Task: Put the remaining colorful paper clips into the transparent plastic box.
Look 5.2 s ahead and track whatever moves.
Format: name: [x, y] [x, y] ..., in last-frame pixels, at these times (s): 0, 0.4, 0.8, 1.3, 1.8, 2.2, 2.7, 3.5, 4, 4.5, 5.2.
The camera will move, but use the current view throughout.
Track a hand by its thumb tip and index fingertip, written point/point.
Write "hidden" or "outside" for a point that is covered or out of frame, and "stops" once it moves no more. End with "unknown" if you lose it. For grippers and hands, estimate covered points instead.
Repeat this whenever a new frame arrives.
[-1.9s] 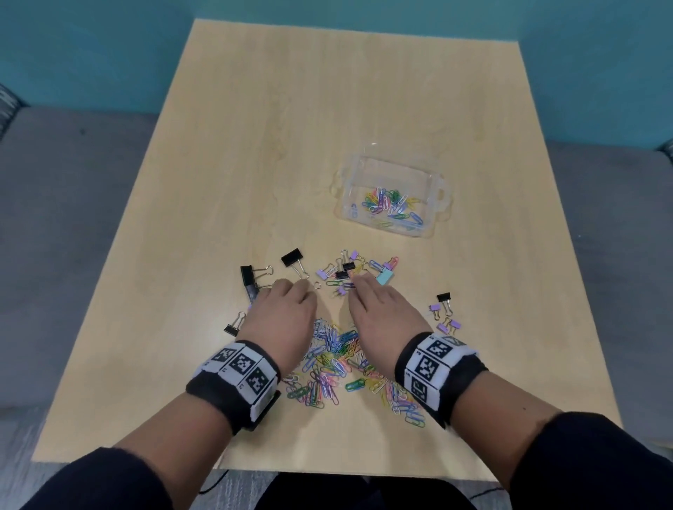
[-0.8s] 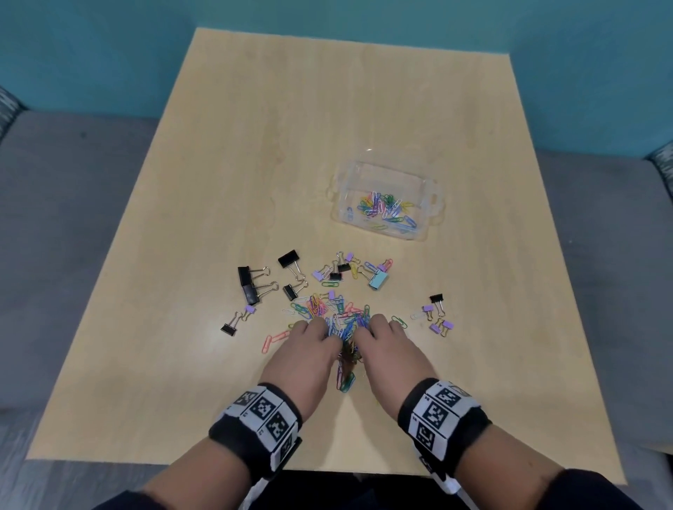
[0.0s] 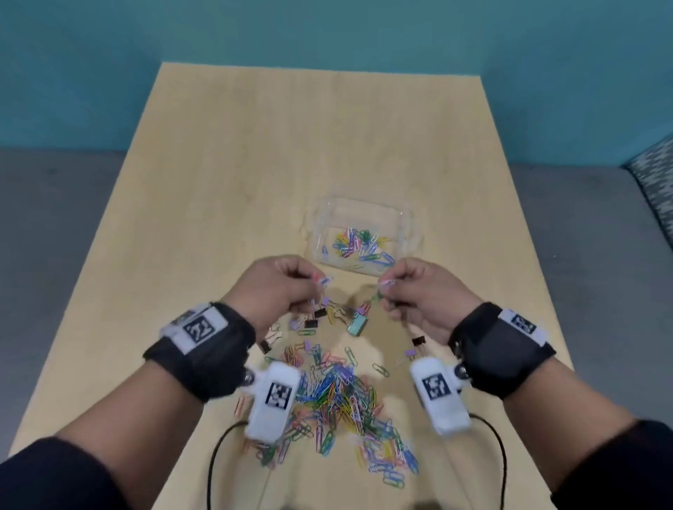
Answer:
bunch of colorful paper clips: [336, 397] [336, 397] [336, 397] [325, 395] [326, 390] [328, 390] [331, 402] [331, 402] [322, 403] [323, 402] [338, 401]
left hand: [318, 295]/[319, 287] [349, 231]/[352, 215] [252, 453]/[254, 432] [310, 440]/[307, 374] [292, 427]/[306, 411] [300, 385]/[306, 388] [307, 326]/[309, 320] [247, 448]/[236, 453] [282, 448]/[271, 389] [310, 457]/[303, 392] [322, 477]/[298, 390]
right hand: [382, 294]/[388, 284] [392, 234]/[395, 222] [428, 468]/[415, 416] [341, 440]/[343, 378] [371, 420]/[341, 397] [370, 391]/[351, 388] [377, 329]/[371, 318] [435, 463]/[452, 464] [374, 444]/[371, 392] [348, 456]/[334, 386] outside/[410, 472]

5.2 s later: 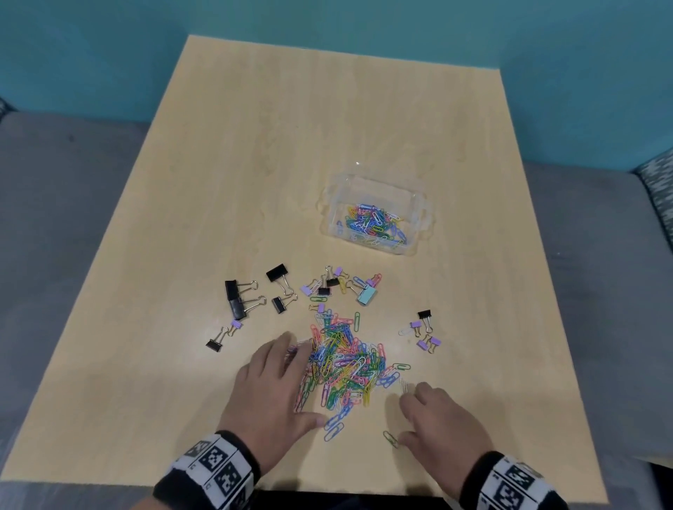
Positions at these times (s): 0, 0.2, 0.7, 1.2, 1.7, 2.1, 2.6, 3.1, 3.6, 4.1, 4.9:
bunch of colorful paper clips: [345, 364] [348, 366] [347, 365] [337, 349] [341, 343] [347, 340] [341, 344] [341, 344] [335, 351] [337, 332] [341, 346]
left hand: [328, 427]/[309, 351] [336, 413]/[320, 344] [330, 409]/[320, 342] [322, 383]/[330, 337] [312, 362]/[321, 357] [328, 349]/[327, 341] [355, 204]/[355, 194] [322, 268]/[323, 252] [319, 408]/[318, 339] [302, 374]/[321, 358] [311, 348]/[321, 348]
right hand: [404, 472]/[410, 429] [371, 401]/[380, 386] [363, 398]/[379, 366] [358, 385]/[346, 338] [381, 359]/[360, 348] [381, 346]/[377, 342] [408, 214]/[412, 205] [403, 287]/[398, 270] [348, 395]/[349, 331] [368, 363]/[349, 339] [373, 352]/[362, 351]

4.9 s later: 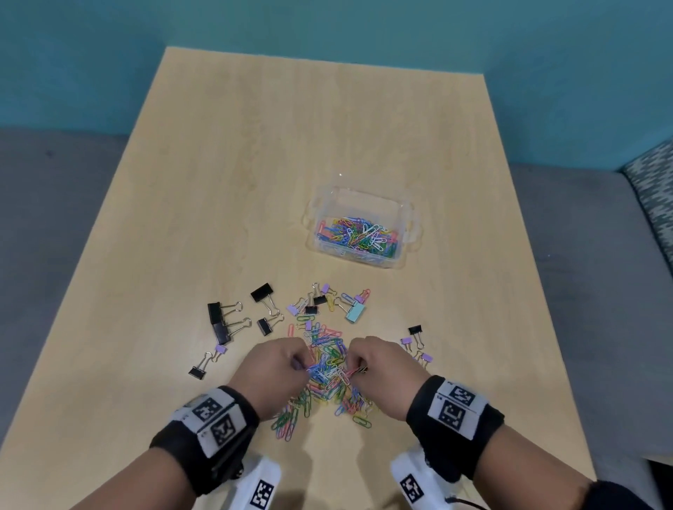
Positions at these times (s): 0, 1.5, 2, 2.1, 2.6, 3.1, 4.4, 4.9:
bunch of colorful paper clips: [330, 368] [357, 383] [345, 378] [346, 379] [334, 380] [315, 374] [317, 373] [307, 399]
light blue binder clip: [354, 312] [354, 312] [374, 323] [384, 322] [389, 317] stops
small black binder clip: [310, 309] [310, 309] [310, 309] [310, 309] [310, 309] [308, 309] [286, 294] [286, 294]
left hand: [299, 372]/[309, 371] [344, 365]/[351, 335] [317, 374]/[322, 347] [316, 378]/[319, 352] [313, 378]/[314, 353] [305, 347]/[307, 325] [298, 376]/[292, 350] [285, 359]/[291, 326]
right hand: [363, 374]/[351, 372] [390, 377]/[380, 351] [389, 382]/[370, 354] [403, 381]/[385, 357] [342, 344]/[333, 297] [330, 371]/[332, 330] [332, 384]/[342, 340] [320, 356]/[301, 312]

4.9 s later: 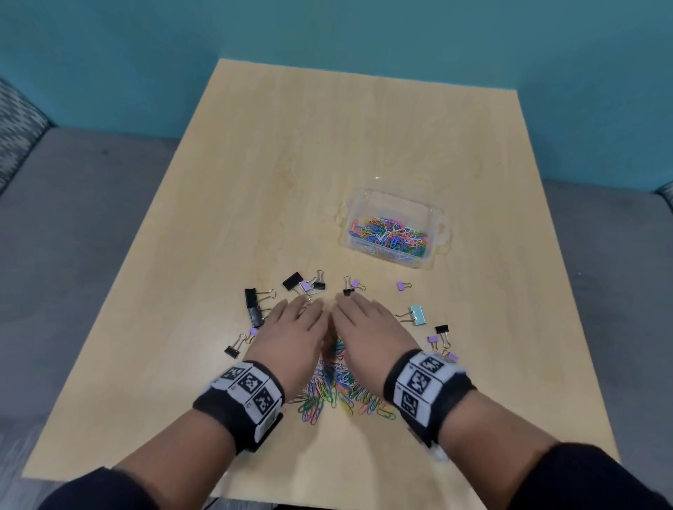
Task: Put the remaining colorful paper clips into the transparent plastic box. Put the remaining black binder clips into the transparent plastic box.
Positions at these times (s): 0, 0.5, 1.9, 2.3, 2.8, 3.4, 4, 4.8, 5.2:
bunch of colorful paper clips: [336, 379] [336, 379] [352, 375] [351, 382] [353, 364] [354, 364] [357, 367] [373, 369] [369, 379]
small black binder clip: [319, 285] [322, 282] [339, 279] stops
left hand: [314, 347]/[321, 316] [294, 320]/[302, 303] [343, 387]/[341, 355] [319, 427]/[311, 364] [336, 389]/[346, 356] [329, 362]/[337, 366] [354, 239]/[357, 232] [345, 371]/[352, 351] [352, 363]/[374, 330]
right hand: [348, 345]/[332, 302] [335, 333]/[321, 314] [367, 382]/[363, 344] [390, 445]/[392, 379] [365, 399]/[358, 361] [393, 376]/[373, 365] [417, 263]/[415, 251] [399, 400]/[405, 360] [379, 434]/[384, 384]

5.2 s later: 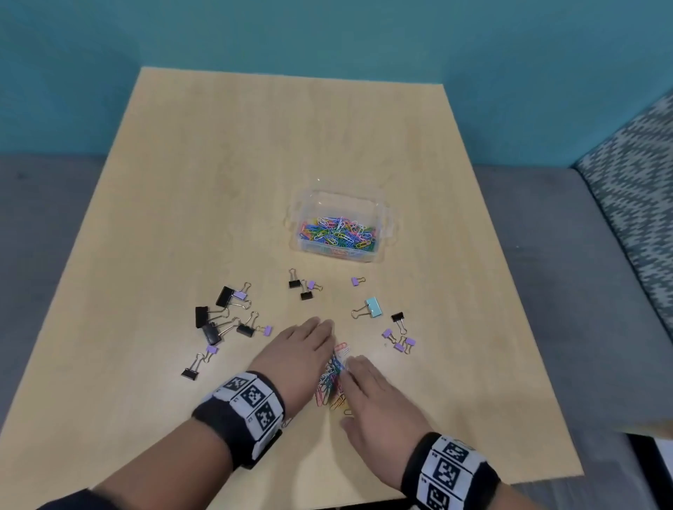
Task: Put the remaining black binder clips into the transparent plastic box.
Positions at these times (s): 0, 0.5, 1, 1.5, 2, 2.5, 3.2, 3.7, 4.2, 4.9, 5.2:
bunch of colorful paper clips: [332, 376] [313, 375] [317, 376] [314, 370] [319, 374] [319, 371] [319, 371] [313, 383] [311, 385] [312, 379] [316, 380]
left hand: [316, 363]/[334, 328] [280, 435]/[272, 440] [299, 419]/[299, 353] [289, 393]/[300, 378] [287, 372]/[302, 369] [297, 290]/[304, 282] [308, 331]/[319, 317] [269, 403]/[270, 369] [288, 424]/[277, 367] [291, 374]/[298, 379] [296, 368]/[301, 364]
right hand: [349, 427]/[349, 379] [380, 452]/[369, 442] [336, 411]/[336, 348] [347, 378]/[324, 365] [349, 364]/[343, 368] [362, 285]/[362, 279] [360, 329]/[351, 328] [380, 417]/[362, 371] [358, 416]/[352, 361] [338, 374]/[329, 374] [343, 365]/[335, 367]

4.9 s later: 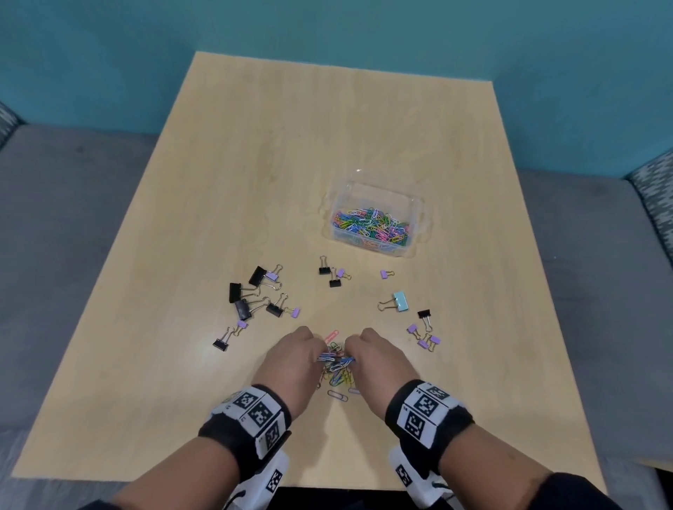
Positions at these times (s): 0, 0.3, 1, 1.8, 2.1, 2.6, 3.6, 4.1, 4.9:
bunch of colorful paper clips: [335, 363] [340, 364] [342, 360] [343, 370] [336, 369] [336, 362] [343, 351] [343, 353] [343, 360]
left hand: [315, 357]/[320, 361] [320, 351]/[325, 348] [351, 213]/[358, 213] [319, 379]/[324, 359] [308, 408]/[301, 352] [320, 369]/[323, 363] [334, 320]/[333, 318] [374, 189]/[376, 186] [307, 392]/[328, 355]
right hand: [360, 362]/[351, 361] [367, 354]/[358, 354] [407, 222]/[402, 216] [380, 397]/[355, 355] [368, 404]/[373, 348] [358, 365]/[348, 355] [379, 326]/[376, 322] [400, 198]/[399, 193] [381, 406]/[360, 361]

